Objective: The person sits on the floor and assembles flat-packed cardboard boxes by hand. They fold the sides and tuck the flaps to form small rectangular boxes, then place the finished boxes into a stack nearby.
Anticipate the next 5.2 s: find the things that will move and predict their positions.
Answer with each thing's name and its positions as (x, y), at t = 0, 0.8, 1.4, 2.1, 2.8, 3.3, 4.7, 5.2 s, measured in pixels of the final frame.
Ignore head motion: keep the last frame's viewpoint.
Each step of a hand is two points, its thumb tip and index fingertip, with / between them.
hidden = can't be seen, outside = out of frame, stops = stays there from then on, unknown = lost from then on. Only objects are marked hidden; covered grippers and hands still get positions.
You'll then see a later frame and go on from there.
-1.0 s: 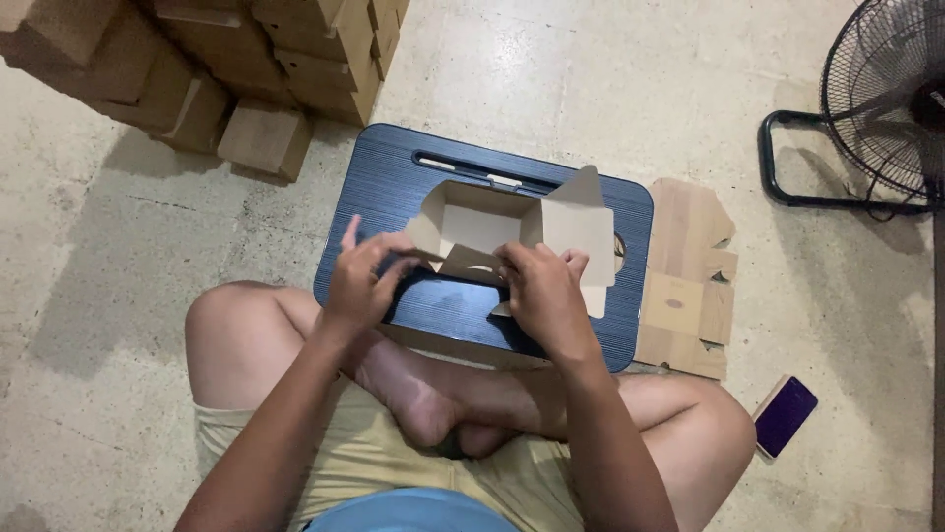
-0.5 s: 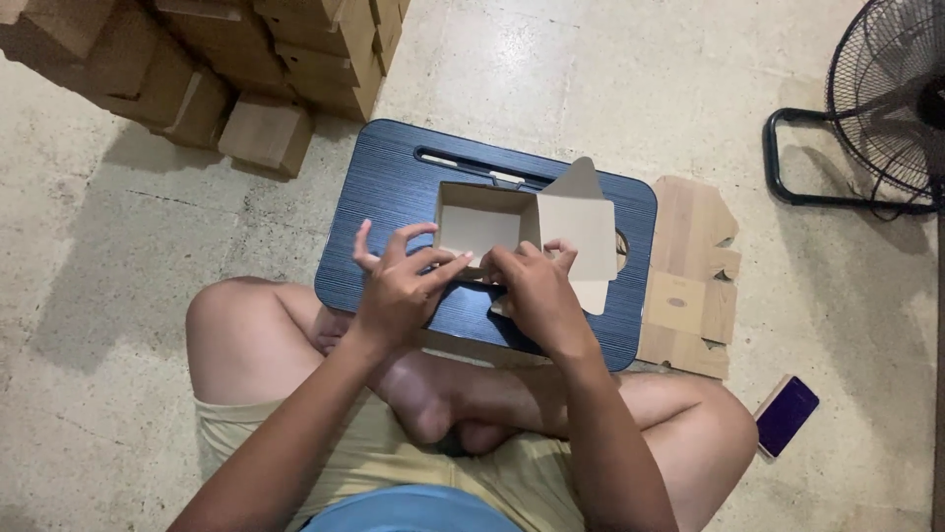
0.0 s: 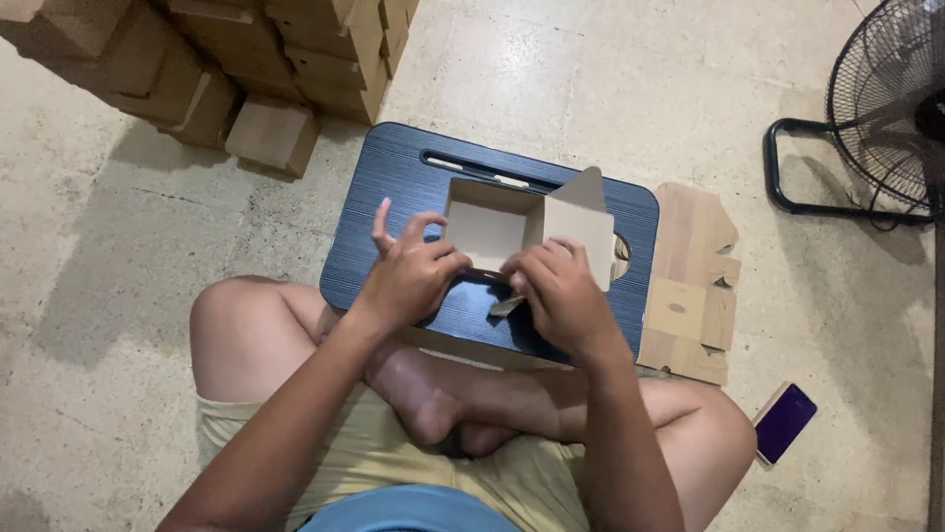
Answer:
small brown cardboard box: (499, 232) (509, 231) (502, 230) (484, 218) (515, 289) (525, 307) (485, 263) (492, 270)
left hand: (458, 267)/(467, 268) (477, 265)/(480, 254) (478, 273)/(482, 263) (515, 295)/(406, 221) (512, 355)/(488, 253) (522, 380)/(503, 274) (417, 190)/(474, 220) (473, 266)/(450, 196)
right hand: (509, 278)/(505, 275) (535, 263)/(537, 266) (507, 295)/(510, 270) (558, 263)/(567, 249) (571, 291)/(574, 270) (542, 303)/(573, 274) (516, 312)/(528, 244) (537, 279)/(539, 236)

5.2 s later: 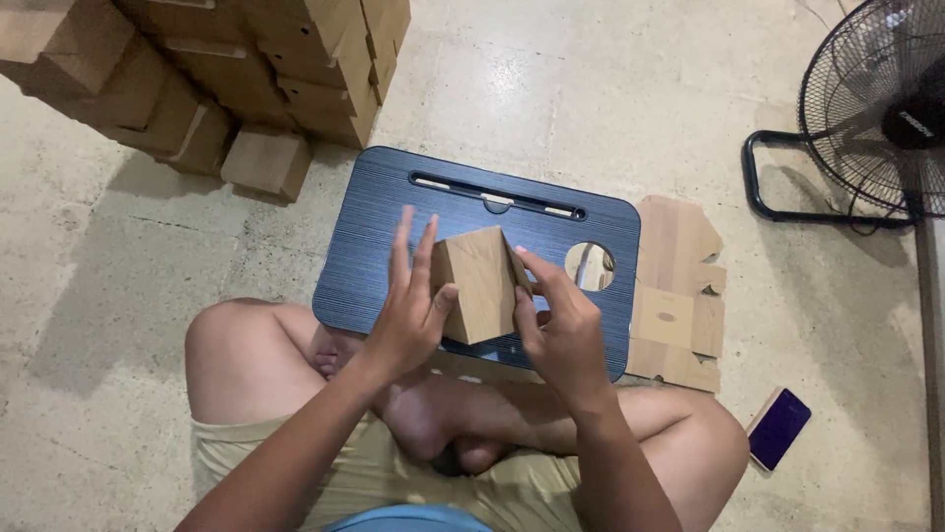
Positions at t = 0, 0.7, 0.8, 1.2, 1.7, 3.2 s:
small brown cardboard box: (477, 284) (464, 303) (466, 303) (472, 303) (470, 312) outside
left hand: (458, 281)/(435, 215) (479, 363)/(450, 261) (482, 366)/(451, 262) (494, 367)/(459, 262) (493, 383)/(453, 266) (217, 275)/(268, 249)
right hand: (521, 292)/(520, 250) (519, 308)/(482, 301) (517, 312)/(481, 302) (538, 340)/(484, 299) (534, 345)/(492, 246) outside

